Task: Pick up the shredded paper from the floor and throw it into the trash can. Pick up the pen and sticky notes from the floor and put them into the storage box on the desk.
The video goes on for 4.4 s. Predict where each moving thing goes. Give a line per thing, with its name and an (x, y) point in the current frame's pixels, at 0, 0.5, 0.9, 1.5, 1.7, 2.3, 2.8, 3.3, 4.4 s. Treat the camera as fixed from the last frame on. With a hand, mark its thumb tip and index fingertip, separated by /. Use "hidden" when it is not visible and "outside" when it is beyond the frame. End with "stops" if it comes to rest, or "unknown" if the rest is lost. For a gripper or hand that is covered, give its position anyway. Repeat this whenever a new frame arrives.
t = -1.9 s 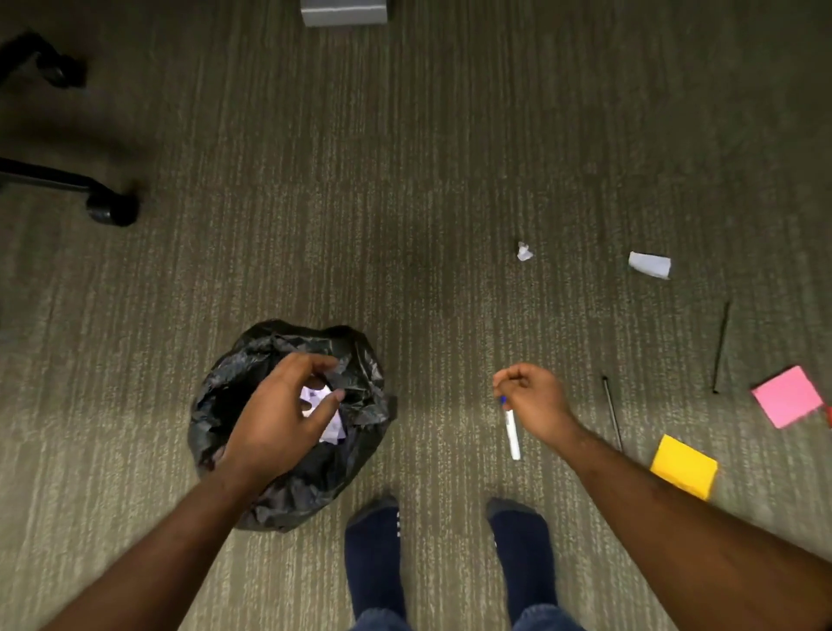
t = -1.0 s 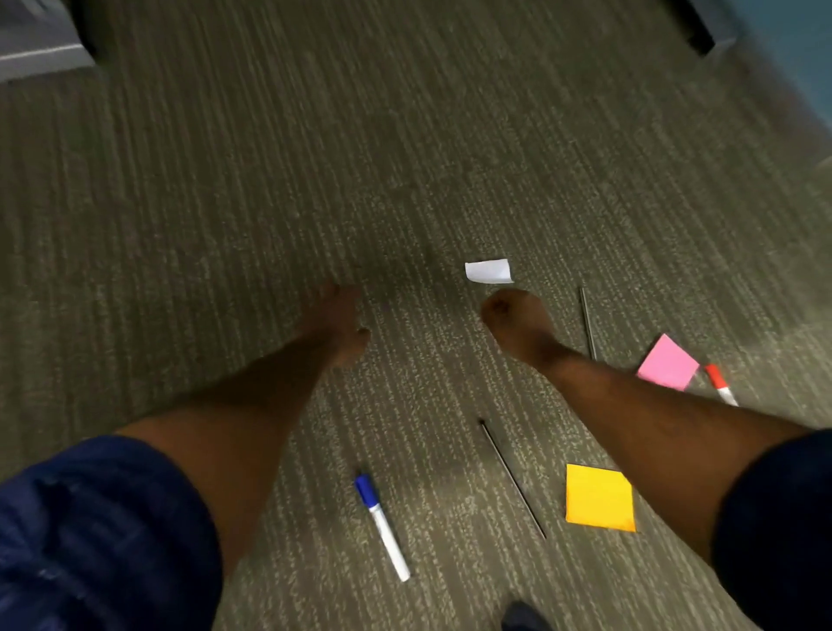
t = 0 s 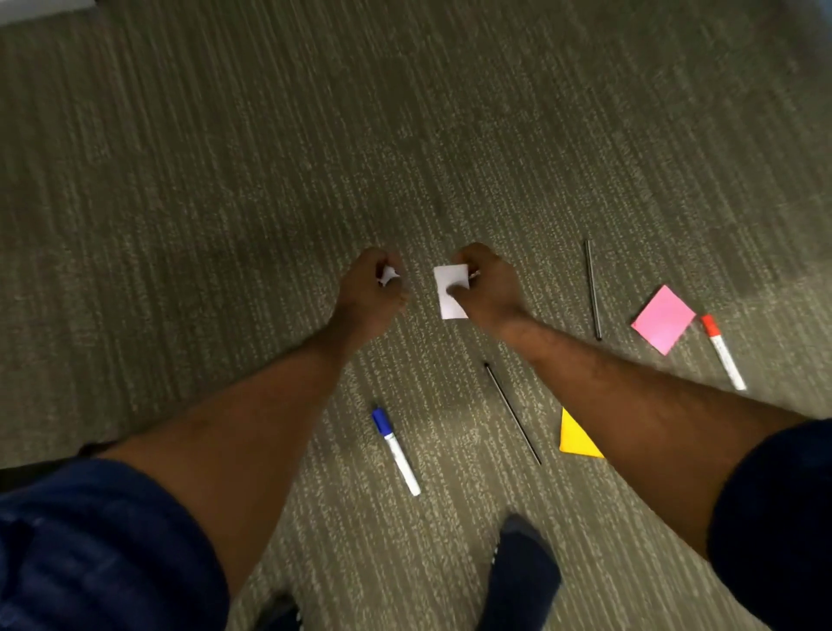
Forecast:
small crumpled white paper: (389, 275) (242, 395) outside hidden hidden hidden hidden hidden hidden
flat white paper scrap: (451, 291) (316, 381) (138, 553) (58, 629) (58, 629) (58, 629) hidden hidden hidden
white marker with blue cap: (397, 451) (397, 451) (397, 451) (397, 451) (397, 451) (397, 451) (394, 451) (476, 432) (537, 408)
black and silver striped pencil: (512, 412) (512, 412) (512, 412) (512, 412) (512, 412) (512, 412) (514, 412) (502, 425) (545, 408)
yellow sticky note pad: (578, 436) (578, 436) (578, 436) (578, 436) (578, 436) (578, 436) (578, 436) (578, 436) (602, 412)
left hand: (398, 284)/(401, 271) (276, 393)/(273, 367) outside outside outside/(161, 582) (433, 524)/(418, 492) (402, 434)/(369, 435) (491, 403)/(492, 412) (553, 386)/(558, 392)
right hand: (456, 288)/(454, 264) (291, 393)/(308, 378) (37, 615)/(56, 586) outside/(96, 594) outside/(214, 561) (519, 517)/(514, 512) (513, 414)/(522, 414) (500, 426)/(500, 429) (613, 415)/(617, 403)

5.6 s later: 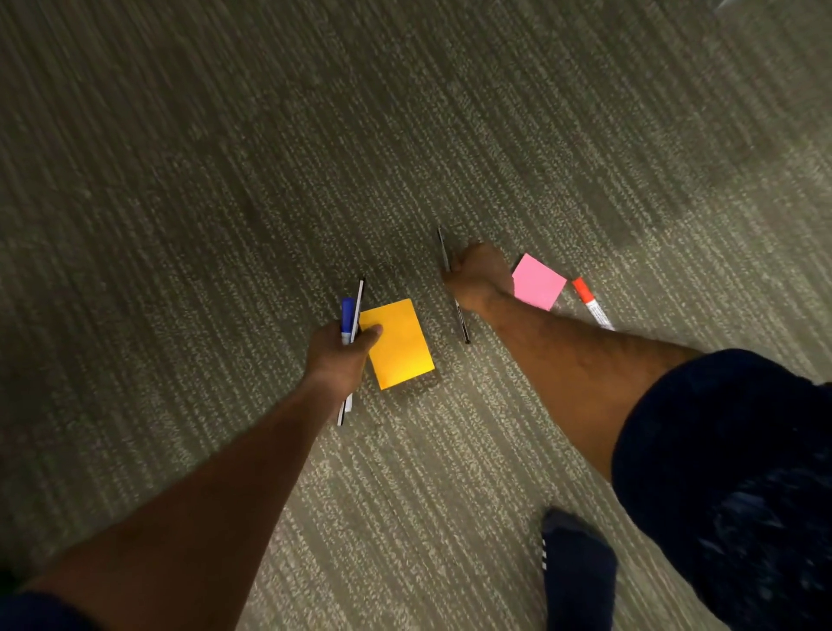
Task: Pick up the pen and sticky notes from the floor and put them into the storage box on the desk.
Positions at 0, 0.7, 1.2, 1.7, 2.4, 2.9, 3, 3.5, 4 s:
white marker with blue cap: (347, 351) (296, 363) hidden hidden hidden hidden hidden hidden hidden
black and silver striped pencil: (351, 349) (305, 361) hidden hidden hidden hidden hidden hidden hidden
black and silver striped pencil: (454, 286) (439, 341) hidden hidden hidden hidden hidden hidden hidden
yellow sticky note pad: (398, 343) (380, 351) hidden hidden hidden hidden hidden hidden hidden
left hand: (379, 325)/(357, 345) (350, 321)/(325, 344) unknown
right hand: (456, 275)/(458, 277) (428, 314)/(422, 316) unknown

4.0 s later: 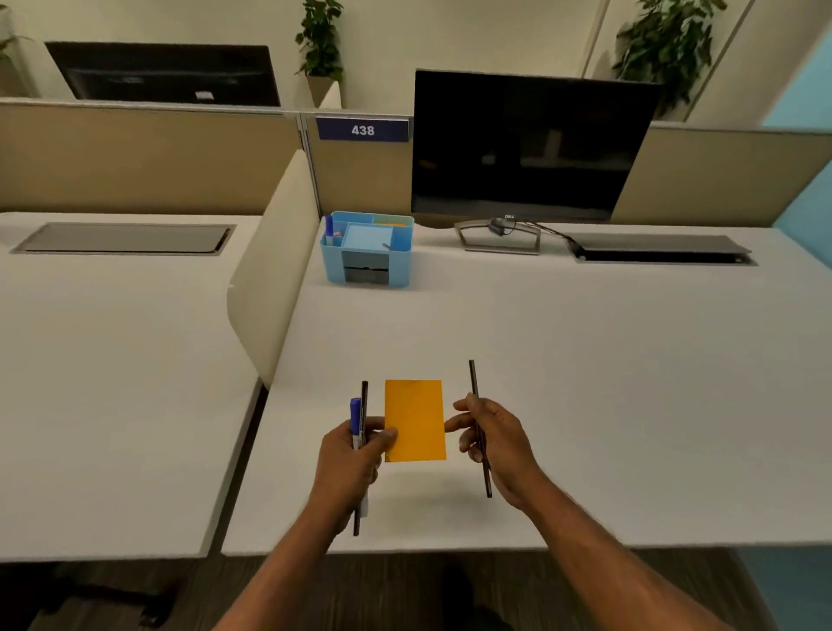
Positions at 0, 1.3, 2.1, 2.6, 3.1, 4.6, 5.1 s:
white marker with blue cap: (358, 448) (339, 337) (336, 324) (343, 311) (351, 307) (347, 303) (340, 305)
black and silver striped pencil: (361, 455) (344, 282) (342, 271) (348, 258) (355, 257) (407, 165) (385, 192)
black and silver striped pencil: (480, 428) (391, 212) (386, 207) (398, 209) (389, 172) stops
yellow sticky note pad: (415, 420) (379, 315) (375, 305) (382, 292) (390, 291) (386, 291) (377, 291)
left hand: (390, 430)/(389, 425) (361, 322)/(358, 320) (357, 310)/(354, 309) (364, 298)/(361, 297) (372, 294)/(369, 295) (367, 294)/(363, 293) (360, 295)/(356, 294)
right hand: (469, 398)/(453, 408) (394, 236)/(393, 232) (385, 244)/(386, 239) (398, 214)/(401, 218) (380, 221)/(383, 222) (407, 217)/(408, 220) (394, 240)/(403, 232)

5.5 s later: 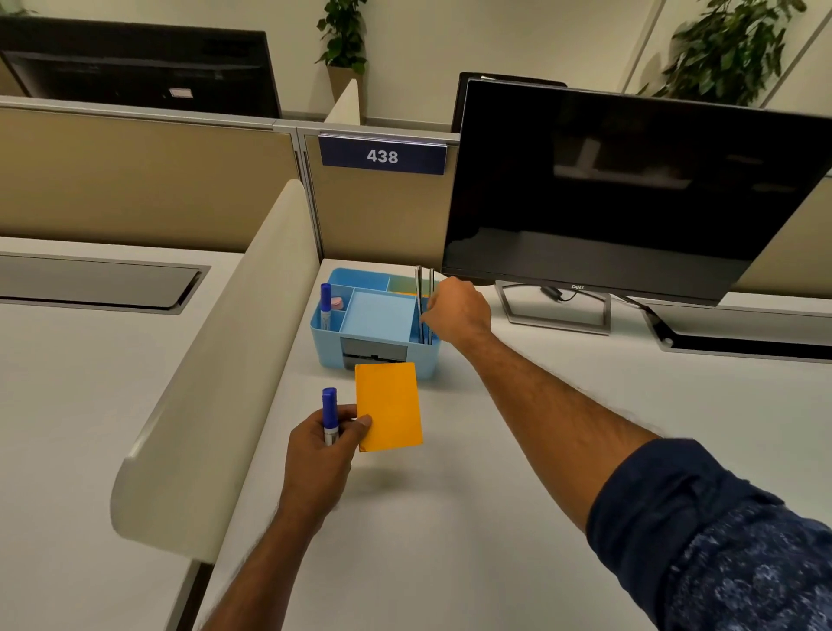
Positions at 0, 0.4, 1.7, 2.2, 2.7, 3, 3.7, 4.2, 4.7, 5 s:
white marker with blue cap: (331, 429) (343, 399) (345, 401) (360, 368) (344, 266) (338, 304) stops
yellow sticky note pad: (389, 406) (399, 376) (406, 292) stops
left hand: (363, 415)/(358, 410) (376, 385)/(368, 380) (338, 375)/(345, 374) (361, 365)/(355, 349) (345, 383)/(321, 368) (333, 387)/(314, 374) (351, 386)/(342, 373) (367, 484)/(358, 459) outside/(403, 619) outside
right hand: (427, 312)/(437, 308) (407, 348)/(410, 344) (433, 255)/(432, 252) (349, 336)/(355, 344) (344, 227)/(349, 228) (329, 286)/(336, 284) (402, 330)/(407, 324) (502, 467)/(508, 448) outside outside

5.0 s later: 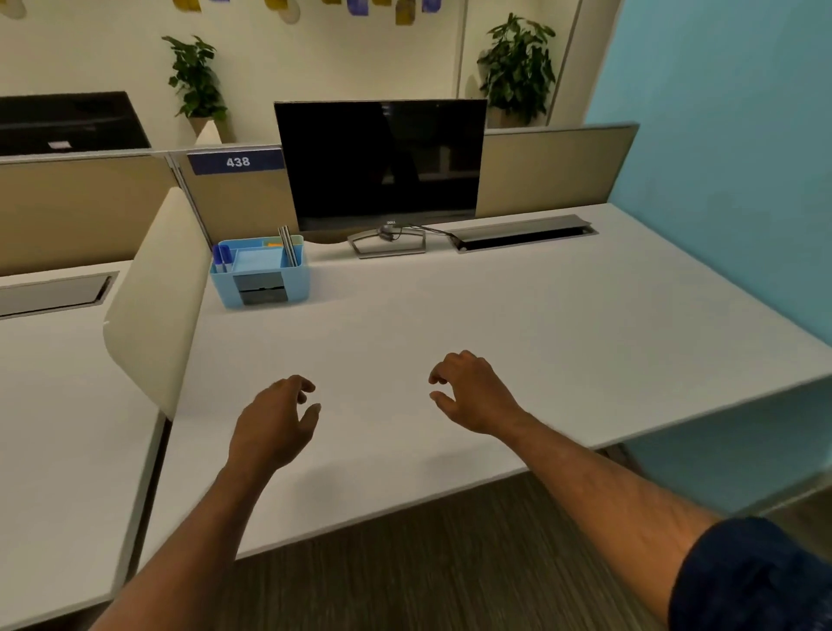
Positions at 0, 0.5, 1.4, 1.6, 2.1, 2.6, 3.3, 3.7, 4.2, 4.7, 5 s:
left hand: (317, 404)/(311, 386) (444, 518)/(433, 493) outside outside outside outside outside outside outside outside outside
right hand: (431, 391)/(431, 379) (560, 511)/(554, 491) outside outside outside outside outside outside outside outside outside

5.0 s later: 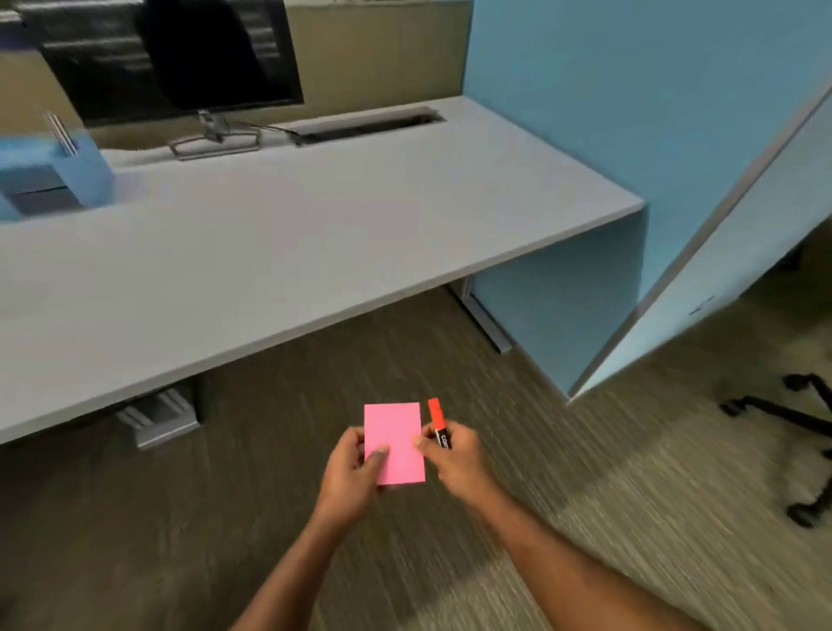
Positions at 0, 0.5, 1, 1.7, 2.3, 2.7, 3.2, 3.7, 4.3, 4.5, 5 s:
pink sticky note pad: (394, 442) (339, 366) (250, 310) (60, 273) (27, 177) (25, 79) (7, 82) (11, 93) (17, 113) stops
white marker with red cap: (442, 435) (393, 360) (300, 270) (92, 221) (71, 153) (69, 68) (37, 77) (38, 83) (54, 85) (11, 67) outside
left hand: (384, 450)/(382, 439) (317, 383)/(318, 369) (232, 344)/(228, 325) (37, 314)/(45, 292) (15, 252)/(7, 235) (23, 221)/(15, 207) (30, 226)/(24, 215) (31, 234)/(24, 224) (31, 225)/(26, 215) (25, 212)/(21, 203) (14, 207)/(9, 197)
right hand: (415, 444)/(421, 443) (365, 364)/(372, 366) (269, 286)/(275, 285) (86, 252)/(97, 253) (58, 169)/(69, 169) (65, 81)/(64, 77) (32, 85)/(37, 80) (31, 91)/(34, 89) (42, 91)/(53, 94) (8, 68)/(15, 81) outside

